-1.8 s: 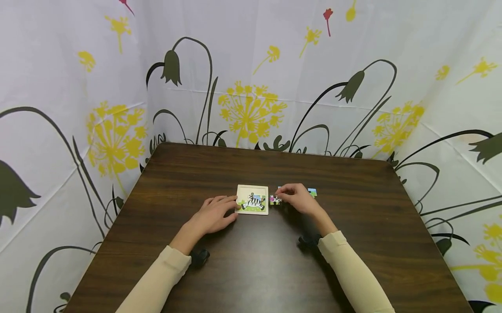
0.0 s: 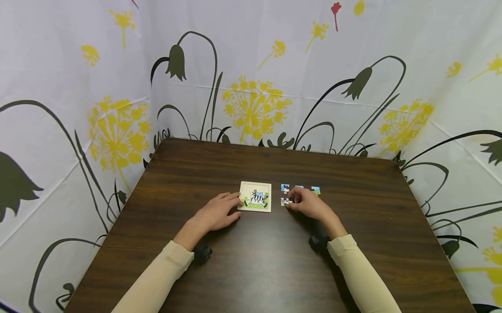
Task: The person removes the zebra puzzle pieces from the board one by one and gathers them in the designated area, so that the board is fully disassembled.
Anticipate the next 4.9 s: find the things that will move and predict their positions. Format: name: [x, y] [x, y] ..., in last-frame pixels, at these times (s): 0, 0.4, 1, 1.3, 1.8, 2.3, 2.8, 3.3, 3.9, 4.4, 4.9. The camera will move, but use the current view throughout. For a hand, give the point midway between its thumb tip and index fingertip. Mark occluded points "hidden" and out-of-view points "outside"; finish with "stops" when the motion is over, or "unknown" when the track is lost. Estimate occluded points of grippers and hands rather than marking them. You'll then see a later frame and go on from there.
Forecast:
zebra-striped puzzle piece: [255, 197] [255, 197] [255, 197] [255, 197] [255, 197] [255, 196] [255, 196] [255, 196] [263, 193] [290, 200] [300, 203]
right hand: [277, 202] [269, 195] [245, 195] [246, 195] [246, 195] [246, 194] [245, 193] [245, 189] [261, 185] [287, 194] [295, 194]

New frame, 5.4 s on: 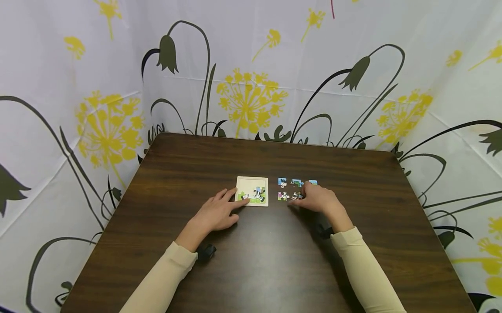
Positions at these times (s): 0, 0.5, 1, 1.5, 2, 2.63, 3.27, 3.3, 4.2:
right hand: [287, 199] [287, 195] [287, 196] [274, 191] [249, 191] stops

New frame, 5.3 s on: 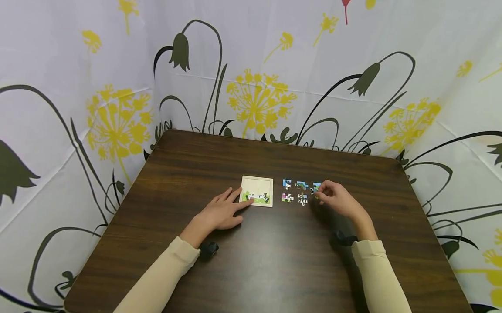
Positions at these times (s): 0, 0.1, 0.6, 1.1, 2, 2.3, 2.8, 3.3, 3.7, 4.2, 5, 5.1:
right hand: [306, 194] [308, 194] [311, 194] [312, 198] [310, 199] [307, 190] [262, 190] [243, 192] [240, 195] stops

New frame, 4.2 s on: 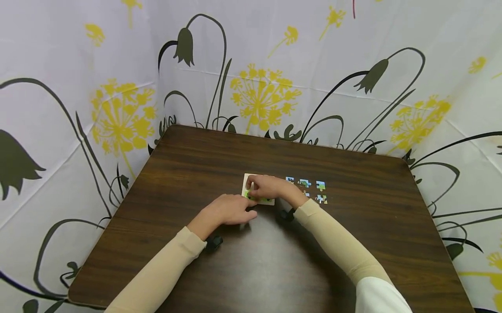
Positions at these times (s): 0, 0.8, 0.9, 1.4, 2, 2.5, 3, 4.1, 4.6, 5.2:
green corner puzzle piece with black patch: [250, 195] [250, 197] [251, 197] [251, 196] [280, 196] [291, 206] [291, 210] stops
left hand: [248, 207] [247, 206] [248, 206] [248, 209] [248, 207] [242, 189] [238, 189] [237, 189] [241, 185] [241, 189]
right hand: [239, 192] [239, 192] [240, 194] [245, 192] [275, 193] [286, 203] [284, 206] [282, 211] [282, 211] [272, 197]

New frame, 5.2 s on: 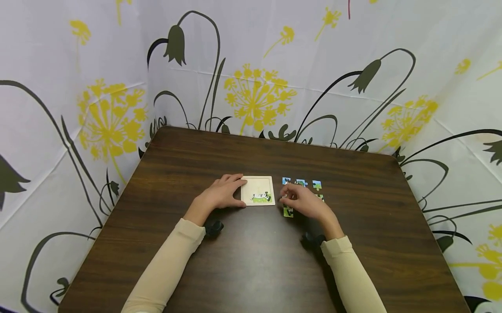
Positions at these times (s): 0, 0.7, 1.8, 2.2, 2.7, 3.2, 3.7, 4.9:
green puzzle piece with zebra legs: [259, 198] [259, 198] [258, 200] [258, 200] [258, 200] [257, 200] [260, 200] [305, 213]
right hand: [270, 199] [251, 197] [250, 196] [249, 196] [249, 196] [247, 195] [250, 194] [296, 207]

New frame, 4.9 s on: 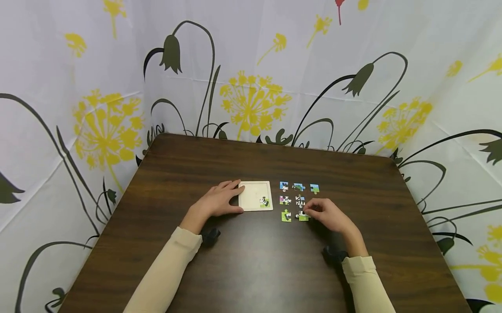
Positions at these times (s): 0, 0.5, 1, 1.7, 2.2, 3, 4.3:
green corner puzzle piece with black and white markings: [264, 203] [264, 203] [264, 203] [264, 203] [263, 203] [264, 202] [296, 206]
right hand: [294, 211] [295, 214] [294, 217] [282, 200] [257, 202] [254, 201] [288, 201]

